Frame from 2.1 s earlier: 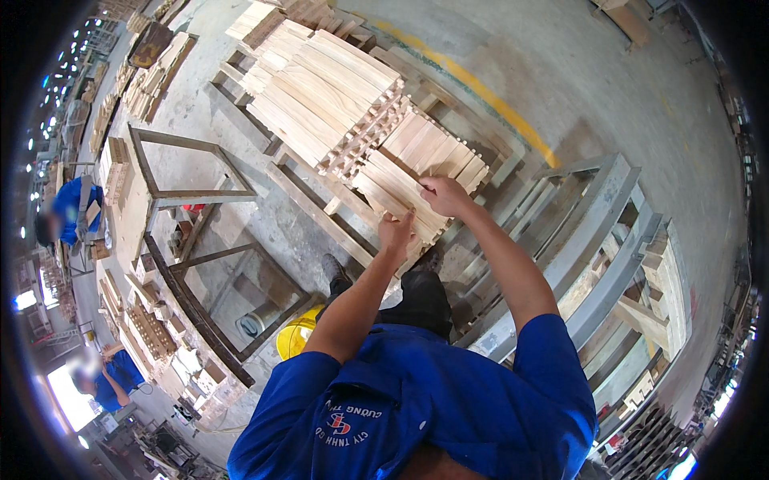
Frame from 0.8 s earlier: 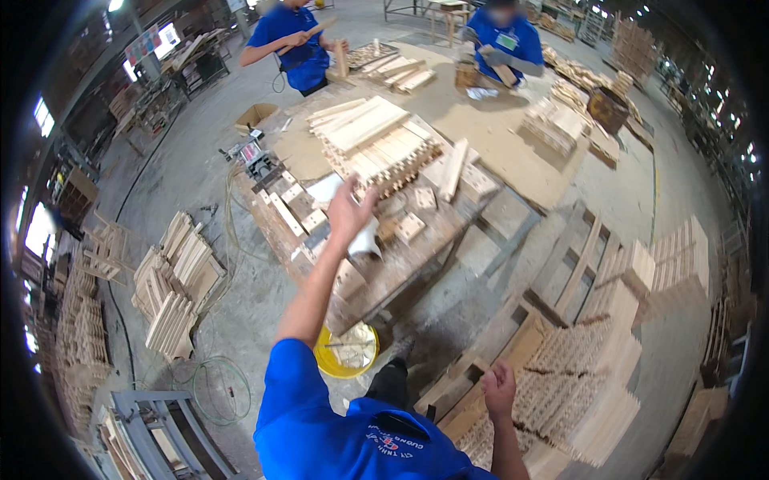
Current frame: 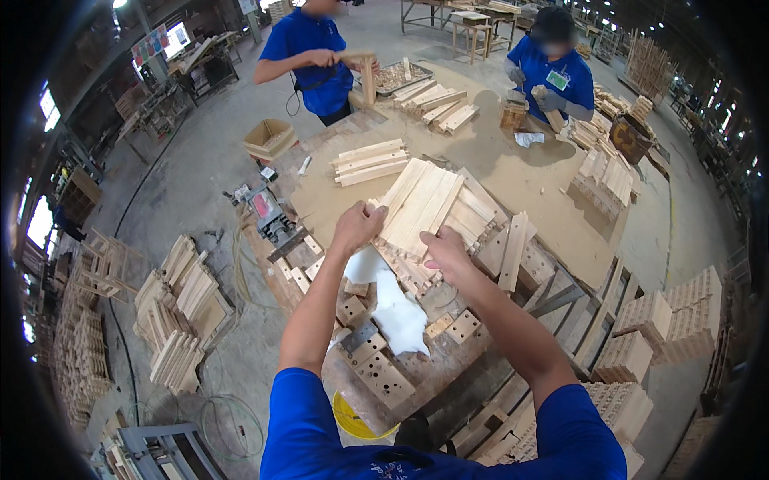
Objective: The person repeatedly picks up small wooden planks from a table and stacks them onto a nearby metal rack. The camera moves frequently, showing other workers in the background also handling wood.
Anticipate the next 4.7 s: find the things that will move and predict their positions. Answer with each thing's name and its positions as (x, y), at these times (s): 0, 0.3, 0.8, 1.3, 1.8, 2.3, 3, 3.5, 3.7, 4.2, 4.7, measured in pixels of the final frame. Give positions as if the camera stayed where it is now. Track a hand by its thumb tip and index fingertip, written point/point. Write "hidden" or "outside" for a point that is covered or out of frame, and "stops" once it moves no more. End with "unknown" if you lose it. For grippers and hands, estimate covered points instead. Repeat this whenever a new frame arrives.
bundle of pale wooden planks: (421, 206) (407, 227) (408, 244) (482, 282) outside outside outside outside outside outside outside
left hand: (382, 209)/(369, 218) (381, 242)/(382, 249) (395, 263)/(402, 261) (449, 318)/(444, 305) outside outside outside outside outside outside outside
right hand: (421, 234)/(424, 234) (429, 257)/(427, 253) (429, 272)/(437, 257) (481, 328)/(495, 300) outside outside outside outside outside outside outside

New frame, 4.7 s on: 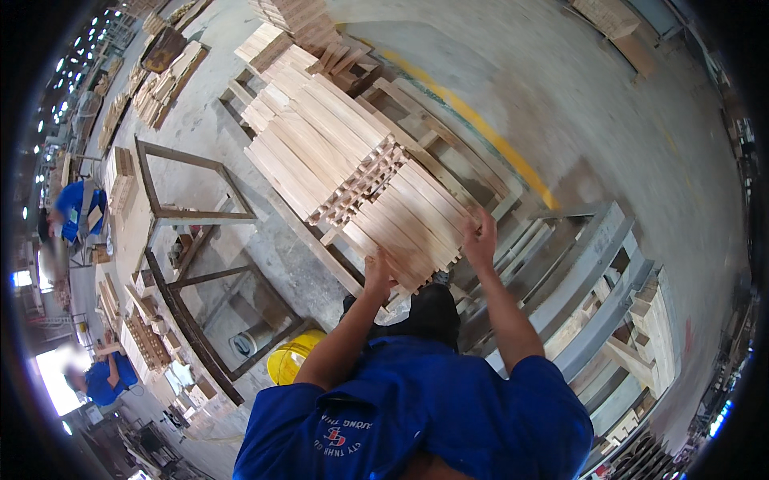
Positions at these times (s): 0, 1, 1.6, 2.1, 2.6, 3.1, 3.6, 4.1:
left hand: (381, 245)/(381, 252) (379, 246)/(385, 251) (373, 248)/(375, 254) (171, 358)/(173, 355) (151, 376)/(155, 373) (151, 373)/(155, 371) (160, 375)/(167, 377) (157, 376)/(165, 381)
right hand: (466, 220)/(481, 206) (471, 235)/(472, 239) (496, 221)/(486, 214) (316, 244)/(327, 220) (156, 350)/(158, 344) (148, 348)/(147, 340) (154, 353)/(154, 345) (159, 359)/(158, 352)

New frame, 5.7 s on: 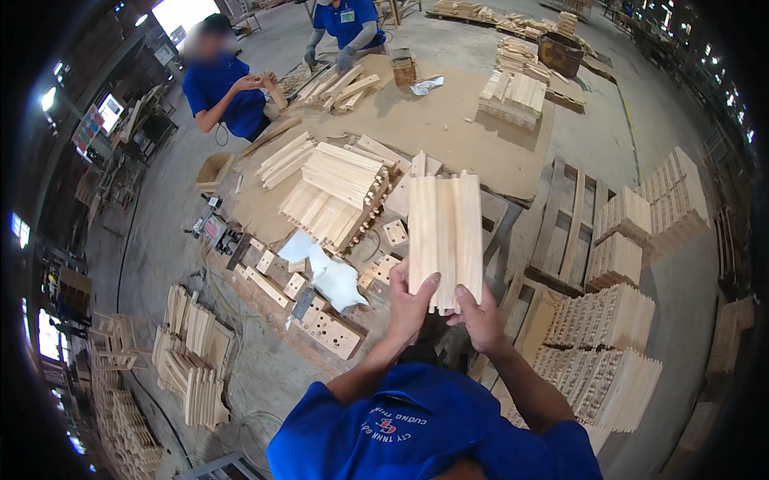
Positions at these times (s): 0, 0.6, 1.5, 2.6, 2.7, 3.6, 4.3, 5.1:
bundle of pale wooden planks: (446, 240) (301, 212) (313, 203) (313, 204) (312, 205) (325, 227) (332, 224) (596, 441)
left hand: (434, 276)/(415, 260) (313, 237)/(305, 243) (326, 227)/(311, 235) (331, 234)/(310, 237) (330, 235)/(309, 239) (333, 257)/(334, 258) (338, 267)/(334, 264) (551, 437)/(560, 425)
right hand: (459, 288)/(458, 274) (327, 226)/(332, 224) (353, 216)/(371, 212) (348, 224)/(364, 208) (347, 227)/(362, 210) (367, 238)/(367, 250) (357, 259)/(364, 254) (543, 455)/(552, 450)

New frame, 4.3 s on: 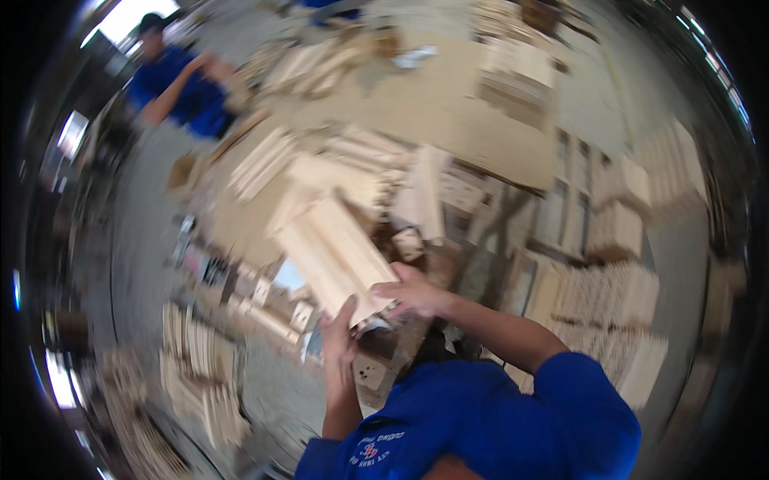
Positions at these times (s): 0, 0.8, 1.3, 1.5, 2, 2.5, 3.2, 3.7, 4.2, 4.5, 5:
bundle of pale wooden planks: (336, 254) (610, 421) (606, 436) (608, 426) (607, 416) (604, 415) (601, 411) stops
left hand: (351, 300)/(343, 292) (580, 429)/(586, 415) (595, 435)/(593, 427) (598, 426)/(594, 419) (599, 418)/(598, 404) (594, 408)/(596, 394) (587, 398)/(587, 387) (587, 397)/(586, 394) (590, 391)/(588, 390) (587, 397)/(577, 402) (588, 395)/(582, 405)
right hand: (372, 290)/(376, 277) (573, 444)/(579, 437) (586, 444)/(583, 439) (590, 435)/(588, 431) (590, 427)/(583, 427) (585, 425)/(583, 426) (578, 422)/(578, 424) (579, 424)/(586, 426) (588, 425)/(593, 425) (601, 429)/(604, 427) (601, 423)/(607, 420)

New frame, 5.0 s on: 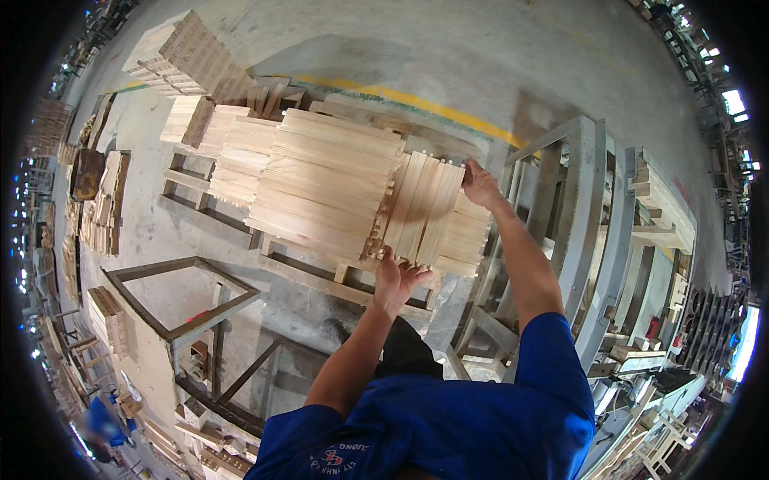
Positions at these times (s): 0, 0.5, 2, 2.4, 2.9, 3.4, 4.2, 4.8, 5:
bundle of pale wooden planks: (421, 209) (420, 208) (392, 206) hidden hidden hidden hidden hidden hidden
single drilled wooden plank: hidden hidden hidden hidden (199, 441) (199, 441) (198, 443) (191, 459) (197, 459)
left hand: (386, 245)/(409, 242) (375, 245)/(394, 243) (377, 253)/(390, 247) (251, 385)/(256, 378) outside/(262, 474) outside outside outside/(241, 479) (232, 478)/(230, 472)
right hand: (461, 180)/(461, 165) (461, 167)/(455, 154) (426, 151)/(431, 130) (389, 288)/(385, 277) (221, 470)/(199, 463) (199, 439)/(191, 434) (200, 438)/(191, 435) (187, 453)/(181, 453) (193, 450)/(189, 453)

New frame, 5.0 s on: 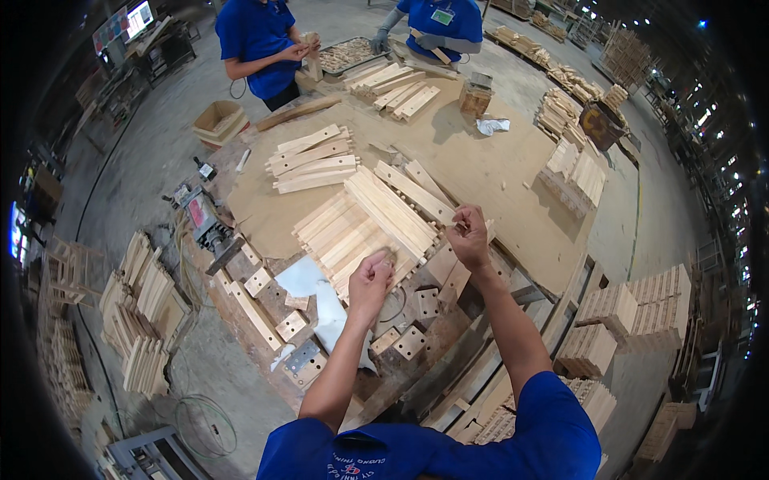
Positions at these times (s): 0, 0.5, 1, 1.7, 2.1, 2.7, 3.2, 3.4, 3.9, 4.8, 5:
narrow bundle of wooden planks: (390, 211) (390, 211) (385, 210) (394, 205) (390, 205) (389, 215) (375, 217) (383, 221) (387, 221) (573, 453) outside
single drilled wooden plank: (415, 193) (406, 197) (396, 196) hidden hidden hidden hidden hidden hidden hidden hidden
left hand: (385, 262)/(385, 254) (397, 245)/(380, 239) (393, 241)/(380, 235) (358, 164)/(361, 163) (361, 168)/(364, 164) (358, 178)/(357, 171) (362, 245)/(365, 242) (393, 279)/(404, 282) (372, 260)/(409, 253) (547, 451)/(543, 453) outside
right hand: (449, 227)/(453, 218) (443, 237)/(437, 218) (440, 233)/(425, 213) (402, 245)/(433, 211) (404, 251)/(419, 206) (403, 260)/(412, 209) (400, 266)/(408, 214) (402, 270)/(410, 217) (395, 276)/(404, 217) (517, 463)/(556, 468) outside

